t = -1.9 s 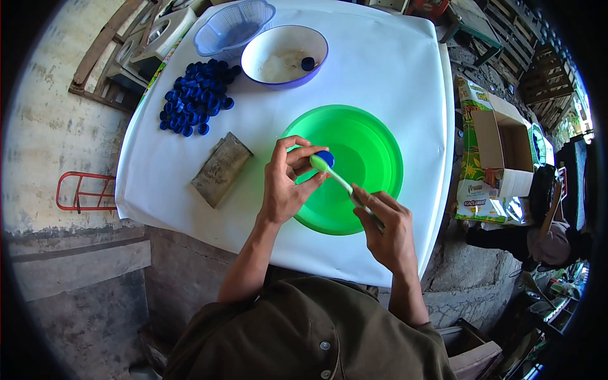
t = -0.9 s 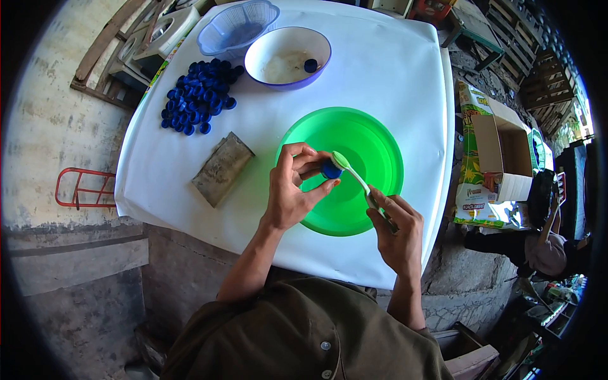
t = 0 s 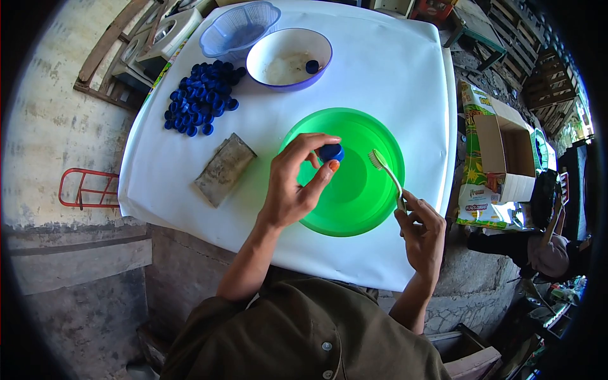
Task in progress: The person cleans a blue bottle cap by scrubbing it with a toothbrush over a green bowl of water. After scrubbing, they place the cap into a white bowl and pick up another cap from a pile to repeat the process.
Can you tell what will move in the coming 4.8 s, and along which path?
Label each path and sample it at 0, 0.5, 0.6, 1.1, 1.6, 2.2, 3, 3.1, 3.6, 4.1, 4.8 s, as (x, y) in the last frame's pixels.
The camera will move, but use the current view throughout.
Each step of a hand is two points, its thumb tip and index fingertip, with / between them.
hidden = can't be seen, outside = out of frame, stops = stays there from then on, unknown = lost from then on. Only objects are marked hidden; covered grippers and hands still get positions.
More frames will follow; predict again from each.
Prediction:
green and white toothbrush: (395, 182) (383, 178) (384, 177) (383, 173) (381, 180) (375, 177) (382, 182) (388, 180) (392, 180) (401, 183) (409, 189)
blue bottle cap: (331, 153) (337, 176) (334, 165) (297, 64) (312, 57) stops
blue bottle cap: (207, 129) (207, 129) (207, 129) (207, 129) (207, 129) (207, 129) (216, 132) (246, 140) (333, 164) (202, 108) (338, 164)
left hand: (333, 160)/(335, 141) (341, 181)/(341, 168) (338, 172)/(337, 158) (295, 57)/(295, 58) (306, 55)/(301, 51) (224, 83)/(222, 78) (222, 135)/(208, 130) (253, 149)/(235, 135) (335, 169)/(337, 153) (210, 103)/(202, 102) (336, 175)/(343, 155)
right hand: (397, 213)/(401, 190) (387, 211)/(390, 188) (389, 210)/(392, 188) (388, 206)/(390, 186) (386, 208)/(388, 190) (379, 207)/(386, 189) (388, 215)/(391, 195) (393, 213)/(396, 193) (397, 216)/(400, 194) (403, 216)/(406, 197) (408, 222)/(413, 202)

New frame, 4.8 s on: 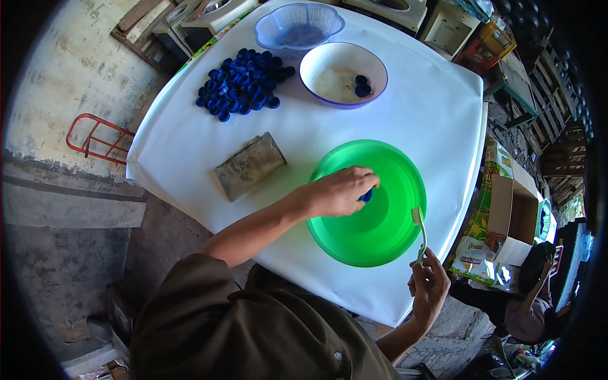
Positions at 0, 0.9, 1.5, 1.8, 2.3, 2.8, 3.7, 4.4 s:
green and white toothbrush: (424, 236) (420, 235) (413, 236) (413, 236) (412, 233) (387, 217) (389, 219) (372, 223)
blue bottle cap: (366, 195) (370, 204) (366, 205) (359, 210) (375, 197) (367, 184) (354, 186) (354, 191)
left hand: (362, 205)/(374, 188) (362, 215)/(373, 195) (360, 213)/(367, 201) (356, 214)/(366, 203) (369, 206)/(382, 190) (366, 194)/(375, 173) (348, 175)/(354, 191) (352, 177)/(348, 194)
right hand: (414, 266)/(423, 249) (412, 267)/(421, 250) (404, 269)/(414, 250) (404, 269)/(414, 250) (411, 259)/(418, 243) (396, 236)/(392, 226) (394, 247)/(396, 219) (376, 249)/(376, 224)

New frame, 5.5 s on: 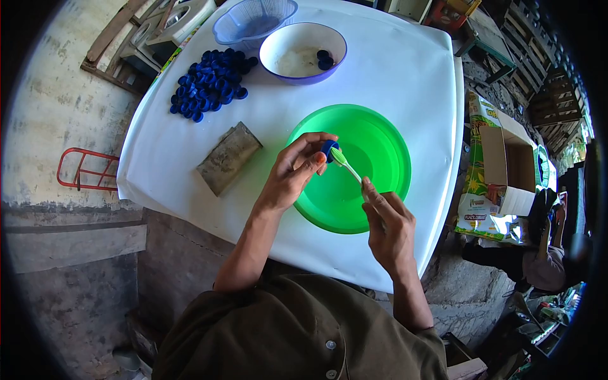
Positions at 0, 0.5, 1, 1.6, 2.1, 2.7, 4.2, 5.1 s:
green and white toothbrush: (359, 179) (361, 179) (364, 182) (364, 181) (363, 185) (365, 185) (361, 191) (356, 193)
left hand: (324, 154)/(332, 138) (320, 160)/(333, 140) (322, 161)/(333, 140) (325, 161)/(336, 140) (322, 166)/(334, 145) (324, 166)/(333, 146) (327, 171)/(334, 148) (329, 167)/(335, 151)
right hand: (368, 206)/(364, 178) (371, 204)/(369, 178) (373, 203)/(370, 178) (373, 204)/(370, 179) (370, 209)/(369, 184) (374, 207)/(375, 183) (362, 215)/(364, 200) (358, 222)/(359, 207)

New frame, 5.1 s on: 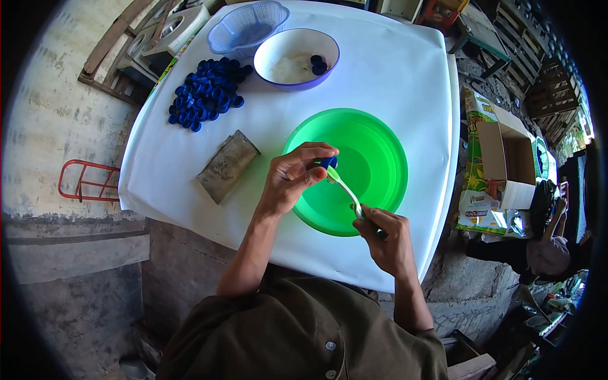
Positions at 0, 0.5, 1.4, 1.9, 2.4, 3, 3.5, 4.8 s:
green and white toothbrush: (353, 196) (357, 194) (364, 193) (367, 188) (386, 185) (381, 187) (390, 176) (363, 195)
blue bottle cap: (328, 162) (326, 167) (330, 169) (331, 164) (339, 164) (337, 174) (334, 160) (337, 164)
left hand: (325, 171)/(331, 155) (321, 174)/(328, 160) (322, 179)/(327, 156) (328, 175)/(331, 152) (343, 174)/(344, 152) (336, 182)/(340, 168) (338, 170)/(336, 150) (339, 176)/(339, 149)
right hand: (357, 224)/(358, 209) (362, 216)/(364, 198) (366, 218)/(368, 203) (369, 215)/(373, 201) (390, 212)/(390, 202) (402, 207)/(393, 188) (397, 198)/(398, 188) (370, 215)/(369, 195)

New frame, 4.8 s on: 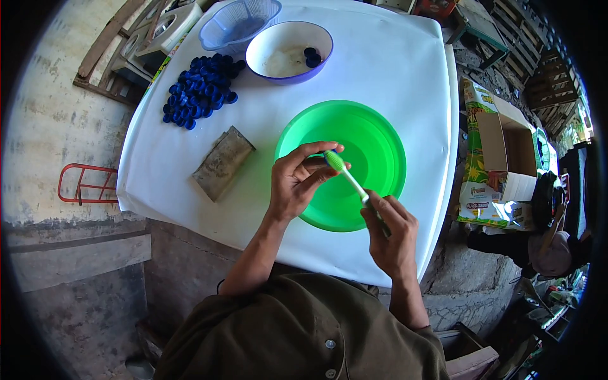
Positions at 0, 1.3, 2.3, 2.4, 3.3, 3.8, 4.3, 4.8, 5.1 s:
left hand: (334, 170)/(333, 143) (321, 172)/(330, 151) (321, 167)/(335, 147) (321, 167)/(335, 148) (323, 168)/(331, 150) (318, 169)/(330, 148) (323, 175)/(332, 153) (321, 167)/(333, 150) (321, 167)/(331, 150)
right hand: (367, 210)/(365, 189) (369, 214)/(370, 195) (368, 217)/(368, 198) (366, 218)/(365, 199) (365, 215)/(365, 197) (367, 214)/(367, 196) (370, 220)/(370, 203) (366, 216)/(367, 200) (366, 213)/(367, 196)

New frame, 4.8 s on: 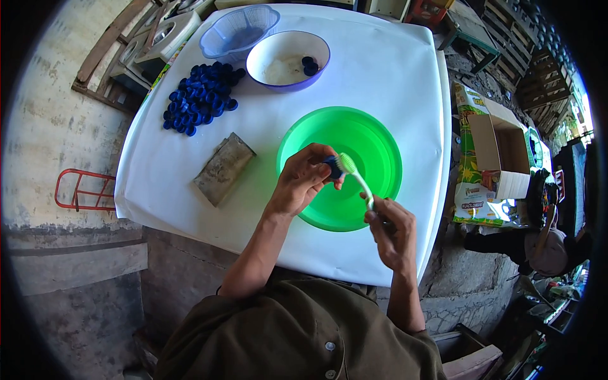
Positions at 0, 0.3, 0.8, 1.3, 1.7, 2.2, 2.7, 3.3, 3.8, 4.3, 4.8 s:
green and white toothbrush: (365, 186) (365, 183) (364, 185) (360, 187) (361, 184) (360, 187) (375, 184) (374, 180) (363, 172) (365, 171) (397, 169)
blue bottle cap: (333, 167) (331, 166) (328, 162) (328, 164) (329, 162) (328, 162) (338, 178) (338, 161) (328, 151) (331, 150) (334, 153)
left hand: (323, 168)/(334, 152) (324, 167)/(332, 151) (320, 166)/(330, 149) (321, 168)/(328, 153) (316, 164)/(324, 147) (316, 165)/(322, 150) (340, 188)/(335, 179) (341, 159)/(338, 160) (313, 130)/(338, 141) (315, 130)/(342, 138) (342, 159)/(336, 146)
right hand: (366, 215)/(366, 199) (366, 211)/(366, 195) (365, 211)/(365, 196) (363, 212)/(362, 199) (363, 210)/(363, 196) (362, 213)/(360, 197) (389, 199)/(386, 188) (387, 195)/(385, 186) (368, 199)/(367, 175) (373, 197)/(372, 172) (400, 198)/(403, 175)

